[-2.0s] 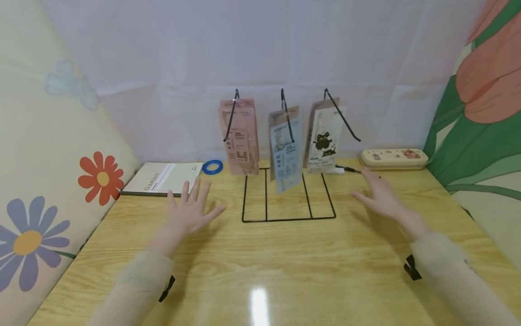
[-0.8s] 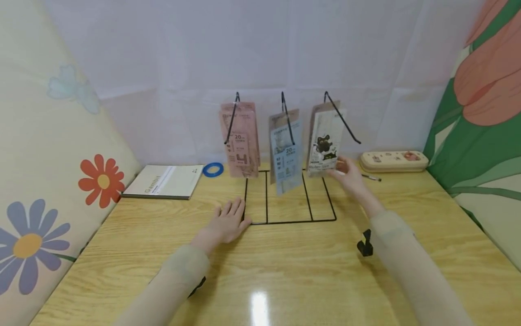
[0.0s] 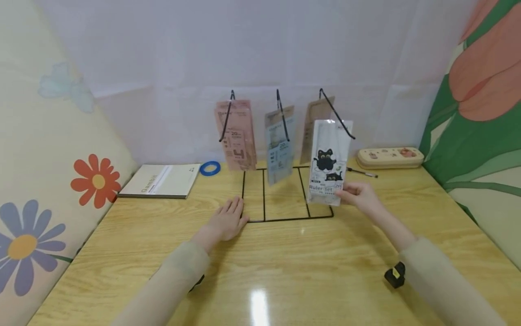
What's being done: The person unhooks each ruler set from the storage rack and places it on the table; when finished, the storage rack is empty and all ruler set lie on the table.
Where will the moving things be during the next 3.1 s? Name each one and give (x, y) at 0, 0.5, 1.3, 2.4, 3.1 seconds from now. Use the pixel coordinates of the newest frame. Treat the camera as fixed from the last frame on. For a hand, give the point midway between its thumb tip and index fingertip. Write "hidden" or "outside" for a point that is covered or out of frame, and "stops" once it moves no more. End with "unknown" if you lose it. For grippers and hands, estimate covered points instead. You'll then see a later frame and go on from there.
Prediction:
white ruler set with black cats: (330, 163) (350, 191) (366, 192) (351, 199) (351, 199)
right hand: (317, 190) (342, 223) (359, 214) (326, 168) (305, 151)

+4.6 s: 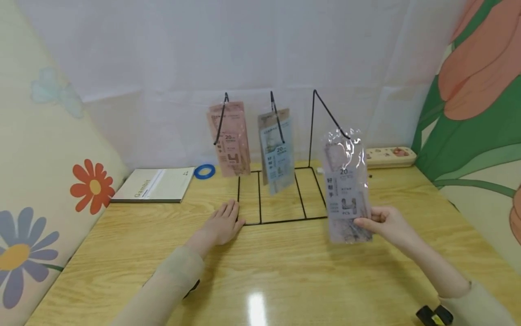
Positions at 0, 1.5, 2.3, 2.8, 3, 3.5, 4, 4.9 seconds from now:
mauve ruler set: (347, 187) (385, 202) stops
blue ruler set: (278, 155) (278, 155) (278, 155) (278, 155) (279, 156) (281, 164) (292, 198) (411, 201)

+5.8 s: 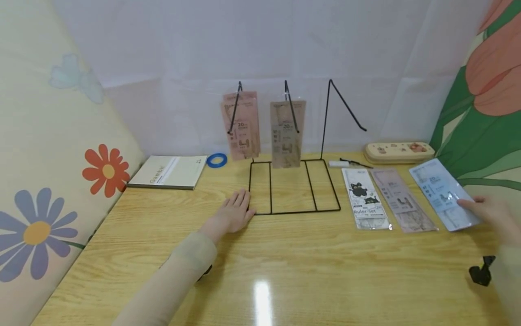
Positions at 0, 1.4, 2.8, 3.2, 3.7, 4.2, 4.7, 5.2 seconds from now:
pink ruler set: (239, 129) (239, 129) (239, 129) (239, 129) (239, 129) (242, 134) (245, 140) (247, 162)
left hand: (236, 199) (236, 199) (236, 199) (226, 193) (214, 162) (223, 150) (226, 155) (224, 179)

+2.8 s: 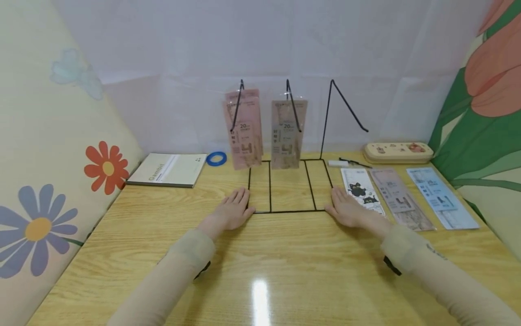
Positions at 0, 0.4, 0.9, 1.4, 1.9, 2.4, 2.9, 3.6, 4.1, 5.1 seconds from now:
pink ruler set: (243, 133) (243, 133) (243, 133) (242, 133) (245, 138) (248, 160) (233, 189) (216, 197) (221, 195) (230, 196)
left hand: (235, 197) (226, 191) (214, 161) (222, 148) (226, 153) (224, 178) (205, 209) (191, 204) (195, 195) (214, 153)

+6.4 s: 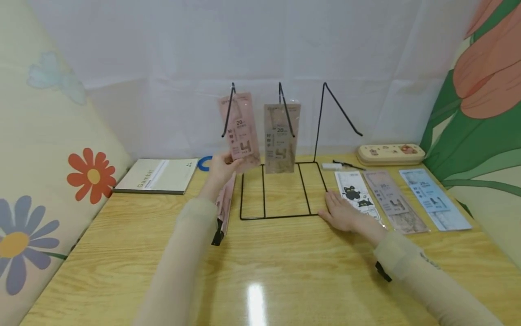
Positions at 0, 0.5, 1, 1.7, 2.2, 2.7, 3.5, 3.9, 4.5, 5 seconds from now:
pink ruler set: (240, 133) (241, 155) (232, 181) (183, 193) (173, 202) (175, 206) stops
left hand: (226, 157) (226, 181) (215, 209) (164, 220) (150, 221) (156, 198) (215, 164) (238, 164) (255, 156) (263, 166)

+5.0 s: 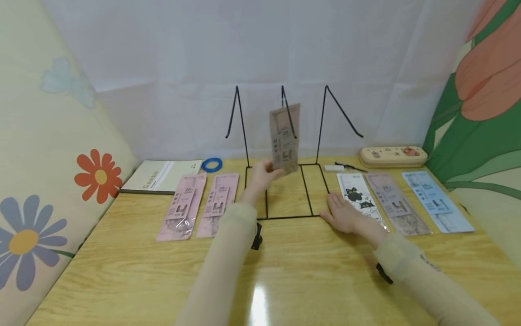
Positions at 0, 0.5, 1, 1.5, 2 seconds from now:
gray-brown ruler set: (285, 139) (286, 152) (288, 180) (281, 199) hidden
left hand: (266, 167) (263, 182) (263, 210) (254, 232) unknown

